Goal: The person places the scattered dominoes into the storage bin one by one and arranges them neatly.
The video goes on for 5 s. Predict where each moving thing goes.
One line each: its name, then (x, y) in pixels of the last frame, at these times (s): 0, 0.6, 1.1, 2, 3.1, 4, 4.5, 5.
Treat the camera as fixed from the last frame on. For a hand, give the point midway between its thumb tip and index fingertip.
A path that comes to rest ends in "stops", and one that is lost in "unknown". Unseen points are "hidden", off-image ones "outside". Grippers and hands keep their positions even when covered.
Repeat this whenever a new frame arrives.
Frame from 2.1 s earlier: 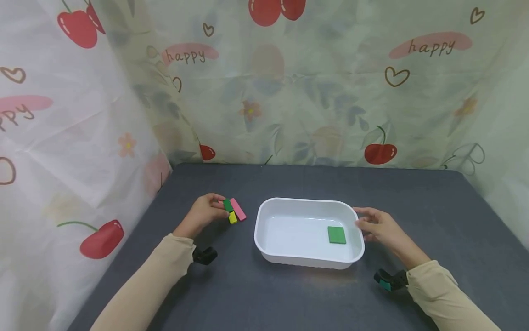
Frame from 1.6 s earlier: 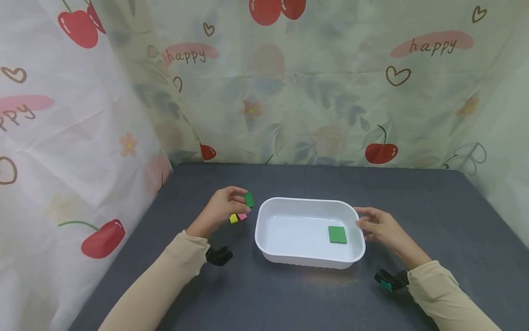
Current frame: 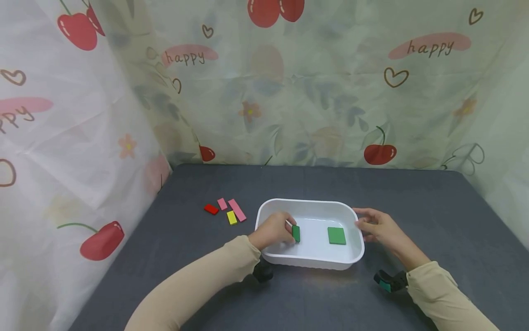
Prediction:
dark green domino: (296, 234) (296, 234) (297, 234) (297, 233) (299, 234) (315, 234) (322, 235) (324, 235)
left hand: (294, 233) (294, 232) (294, 233) (294, 232) (295, 232) (310, 232) (316, 234) (316, 234)

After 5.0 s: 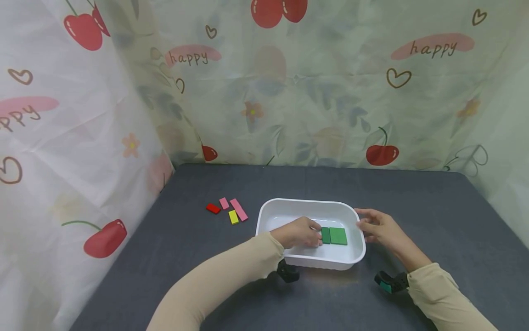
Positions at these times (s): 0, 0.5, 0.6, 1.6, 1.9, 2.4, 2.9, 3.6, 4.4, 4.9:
left hand: (318, 234) (318, 235) (318, 235) (289, 195) (264, 184) (240, 192) (232, 208) (233, 215) (233, 217) (231, 212)

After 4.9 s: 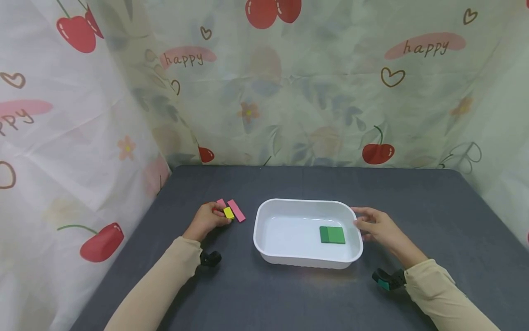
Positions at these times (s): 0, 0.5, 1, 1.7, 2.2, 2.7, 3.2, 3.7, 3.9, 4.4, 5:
yellow domino: (229, 213) (234, 202) (254, 200) (286, 215) (294, 227) (294, 231) stops
left hand: (229, 213) (234, 201) (254, 199) (284, 214) (293, 226) (292, 230) stops

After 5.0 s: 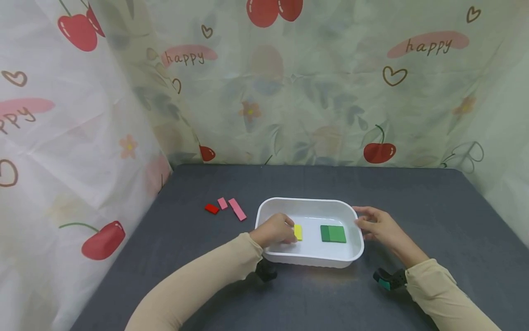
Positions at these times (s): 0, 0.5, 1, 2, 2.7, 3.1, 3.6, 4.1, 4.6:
yellow domino: (298, 233) (306, 233) (314, 234) stops
left hand: (294, 232) (301, 234) (308, 235) (311, 232) (310, 228) (305, 215) (270, 186) (238, 192) (238, 211)

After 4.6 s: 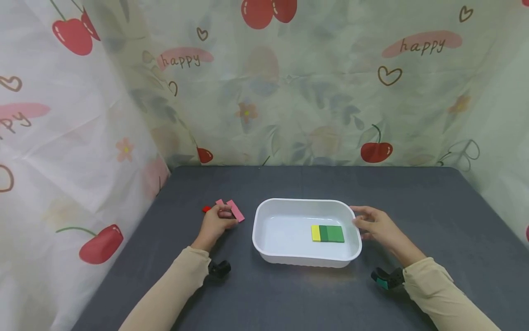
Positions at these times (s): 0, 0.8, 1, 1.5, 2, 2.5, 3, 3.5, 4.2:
pink domino: (239, 216) (239, 216) (239, 216) (238, 215) (239, 201) (266, 202) (291, 219) (296, 229) (295, 233)
left hand: (236, 212) (238, 215) (238, 214) (238, 214) (240, 201) (265, 201) (289, 217) (294, 228) (292, 231)

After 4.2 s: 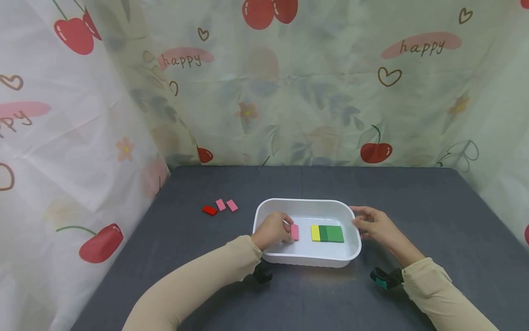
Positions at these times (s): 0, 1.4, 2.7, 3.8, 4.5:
pink domino: (295, 233) (296, 233) (307, 233) stops
left hand: (292, 231) (292, 232) (303, 233) (299, 212) (242, 182)

